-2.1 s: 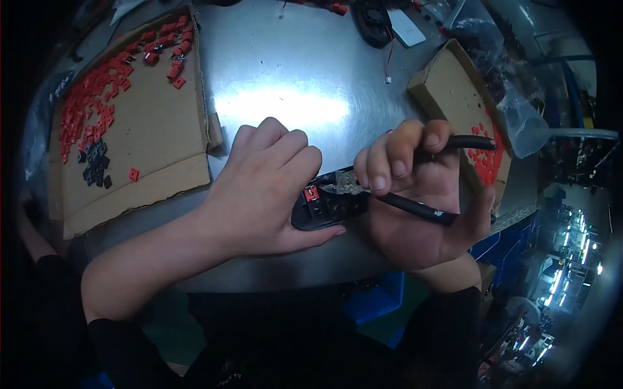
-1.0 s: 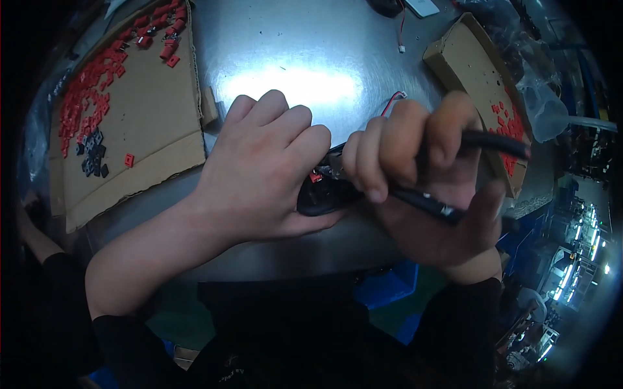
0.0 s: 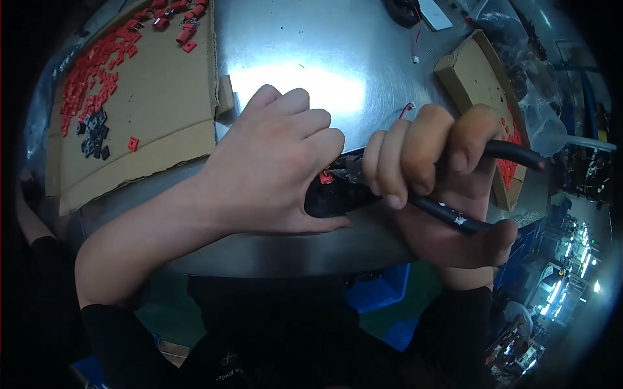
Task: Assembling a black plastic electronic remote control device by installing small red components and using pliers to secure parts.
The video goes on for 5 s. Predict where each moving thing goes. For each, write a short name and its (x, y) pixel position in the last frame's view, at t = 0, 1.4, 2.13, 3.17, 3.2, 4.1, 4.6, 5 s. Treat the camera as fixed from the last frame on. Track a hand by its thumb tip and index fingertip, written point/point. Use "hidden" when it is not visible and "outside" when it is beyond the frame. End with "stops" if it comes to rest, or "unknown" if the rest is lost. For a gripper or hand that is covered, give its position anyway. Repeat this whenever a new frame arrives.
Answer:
black-handled cutting pliers: (419, 180) (388, 279) (434, 203) (432, 210) (446, 212) (463, 85) (408, 68) (414, 75)
black oval plastic housing with wire: (343, 189) (362, 178) (360, 183) (361, 178) (364, 178) (370, 157) hidden hidden
left hand: (335, 208)/(316, 160) (327, 199)/(317, 163) (345, 202)/(319, 161) (338, 201)/(317, 160) (340, 201)/(318, 160) (353, 189)/(334, 134) unknown
right hand: (543, 251)/(470, 161) (332, 313)/(359, 285) (505, 309)/(474, 196) (481, 335)/(466, 215) (491, 331)/(475, 212) (522, 83)/(485, 63) (472, 50)/(429, 36) (459, 47)/(416, 36)

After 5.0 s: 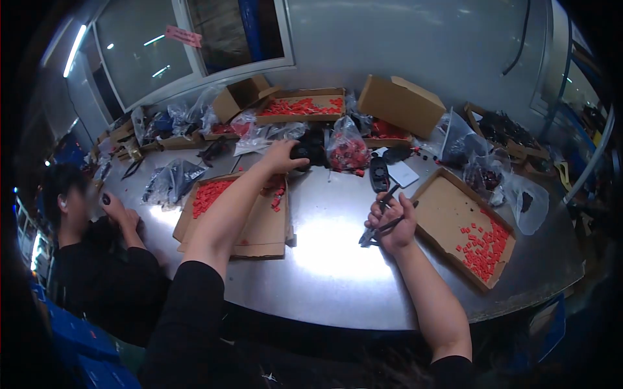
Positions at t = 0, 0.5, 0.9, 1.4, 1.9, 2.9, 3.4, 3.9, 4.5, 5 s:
black-handled cutting pliers: (383, 220) (363, 236) hidden hidden hidden (373, 230) stops
black oval plastic housing with wire: (303, 154) (279, 177) (310, 233) (304, 255) (304, 232) (306, 252) (307, 255) (310, 258) (310, 250) (310, 253)
red push-button switch: hidden hidden hidden hidden (289, 192) (318, 239) (321, 239) (323, 245) (326, 245) (322, 249)
left hand: (302, 158)/(292, 143) (280, 191)/(273, 162) (303, 252)/(301, 220) (306, 276)/(301, 239) (298, 247)/(302, 215) (298, 247)/(314, 224) (300, 243)/(319, 228) (304, 267)/(313, 225) (308, 279)/(305, 220) (306, 283)/(305, 226)
right hand: (403, 192)/(379, 197) (351, 262)/(350, 206) (348, 250)/(344, 213) (258, 196)/(255, 184) (288, 197)/(285, 189) (322, 245)/(323, 236) (323, 247)/(325, 235) (321, 253)/(324, 240) (321, 249)/(325, 242) (317, 255)/(318, 247)

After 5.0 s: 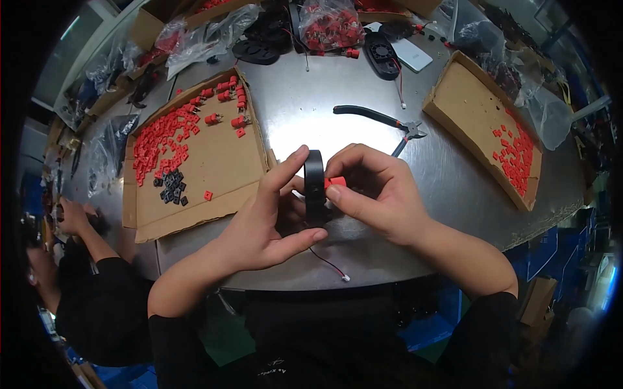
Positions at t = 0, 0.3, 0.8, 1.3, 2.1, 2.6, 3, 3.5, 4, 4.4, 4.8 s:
black oval plastic housing with wire: (314, 191) (305, 204) (313, 224) (308, 227) (315, 228) (311, 235) (309, 236) (308, 238) (313, 232) (333, 228) (340, 217)
red push-button switch: (335, 183) (322, 194) (324, 219) hidden hidden (323, 224) (321, 232) (319, 237) hidden hidden hidden
left hand: (318, 237)/(297, 148) (310, 235)/(314, 157) (306, 256)/(324, 193) (310, 255)/(330, 194) (311, 256)/(323, 190) (300, 258)/(329, 196) (302, 262)/(333, 204) (301, 264)/(329, 215) (299, 258)/(330, 219) (329, 245)/(318, 208) (338, 238)/(337, 197)
right hand: (330, 195)/(327, 179) (335, 198)/(326, 194) (353, 194)/(353, 184) (335, 229)/(327, 218) (337, 213)/(341, 205) (353, 195)/(350, 193) (350, 211)/(342, 219) (351, 220)/(340, 200) (337, 252)/(331, 210) (349, 244)/(349, 204) (204, 151)/(210, 135)

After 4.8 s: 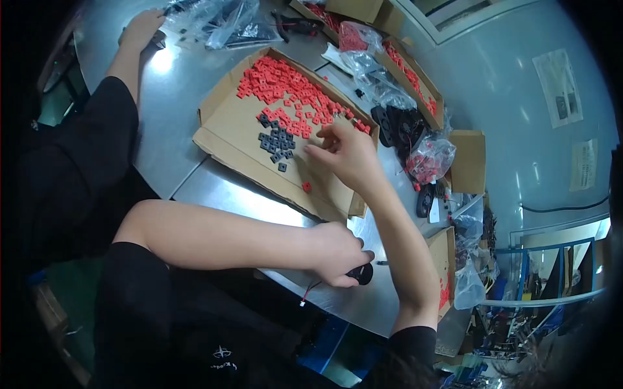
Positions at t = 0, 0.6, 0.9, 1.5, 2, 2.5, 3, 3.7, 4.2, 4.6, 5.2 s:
black-handled cutting pliers: (383, 263) (383, 263) (383, 263) (383, 263) (383, 263) (403, 239) (406, 280) (396, 280) (396, 281) (393, 273) (408, 274)
black oval plastic housing with wire: (356, 270) (352, 267) (349, 271) (349, 274) (349, 274) (350, 271) (355, 274) (355, 275) (355, 275) (355, 277) (352, 284)
small red square plate: hidden hidden (362, 267) (354, 278) (351, 281) (353, 276) (358, 279) (357, 279) (357, 279) (355, 279) (353, 287)
left hand: (350, 282)/(359, 257) (346, 281)/(352, 254) (342, 284)/(344, 257) (344, 286)/(345, 260) (341, 288)/(343, 263) (344, 282)/(348, 257) (347, 286)/(352, 261) (347, 285)/(350, 262) stops
right hand: (315, 148)/(325, 143) (346, 187)/(352, 179) (364, 275)/(369, 269) (358, 290)/(359, 280) (367, 303)/(361, 287) (391, 248)/(412, 215) (454, 329)/(428, 263) (441, 333)/(421, 265) (435, 340)/(421, 268) (446, 315)/(399, 265) (465, 285)/(402, 285)

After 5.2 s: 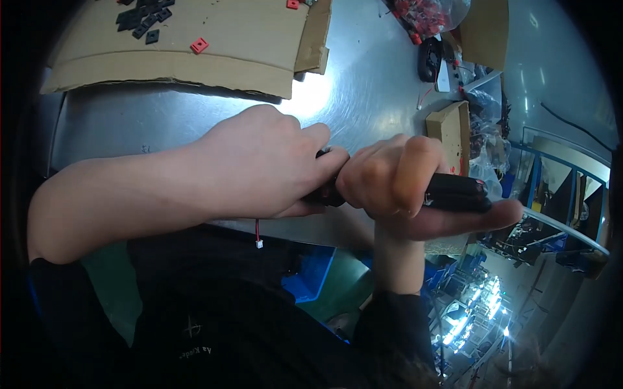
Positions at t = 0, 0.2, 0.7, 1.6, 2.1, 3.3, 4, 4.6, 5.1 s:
black-handled cutting pliers: (423, 191) (424, 206) (418, 207) (408, 231) (410, 244) (425, 225) (477, 194) (439, 188) (427, 228)
black oval plastic housing with wire: (323, 190) (315, 190) (308, 191) (325, 177) (332, 180) (292, 159) (322, 160) stops
small red square plate: (326, 194) (320, 197) (324, 192) (330, 184) (334, 183) hidden (331, 171) stops
left hand: (310, 203)/(312, 158) (304, 204)/(309, 160) (308, 206)/(300, 162) (305, 198)/(319, 153) (310, 191)/(323, 154) (302, 169)/(310, 145) (321, 187)/(329, 141) (315, 186)/(330, 142) (321, 186)/(318, 142)
right hand: (523, 223)/(409, 205) (497, 210)/(399, 229) (517, 237)/(406, 267) (474, 321)/(432, 224) (439, 356)/(412, 214) (466, 255)/(360, 248) (517, 259)/(495, 161) (505, 278)/(449, 161) (430, 322)/(411, 215)

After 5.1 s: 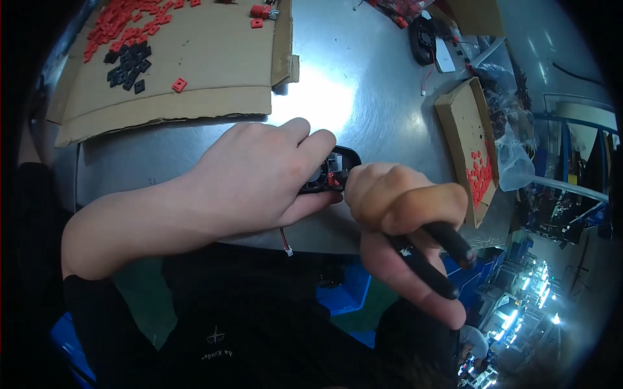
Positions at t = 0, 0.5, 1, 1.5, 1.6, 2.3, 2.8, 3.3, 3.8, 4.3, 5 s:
black-handled cutting pliers: (409, 229) (434, 190) (428, 200) (423, 188) (422, 194) (471, 159) (367, 153) (399, 124) (458, 116) (428, 171) (416, 181)
black oval plastic housing with wire: (321, 172) (320, 173) (321, 182) (320, 179) (320, 179) (311, 167) (331, 105) (340, 96) (346, 170) (341, 189) (336, 189)
small red square plate: (333, 179) (332, 180) (332, 186) (329, 183) (331, 184) (323, 178) (321, 171) (319, 164) (318, 157) (325, 179) (322, 176)
left hand: (323, 195)/(311, 151) (321, 197)/(317, 149) (319, 203)/(320, 156) (316, 202)/(317, 156) (317, 203)/(318, 156) (313, 197)/(319, 140) (322, 165)/(338, 43) (315, 124)/(367, 80) (323, 205)/(326, 145) (324, 214)/(328, 165) (329, 215)/(314, 172)
right hand: (441, 334)/(401, 214) (535, 269)/(467, 173) (506, 283)/(410, 172) (530, 261)/(427, 147) (516, 282)/(428, 156) (494, 212)/(436, 106) (346, 111)/(332, 102) (409, 76)/(390, 73) (447, 110)/(433, 81) (527, 274)/(486, 117) (489, 281)/(427, 154)

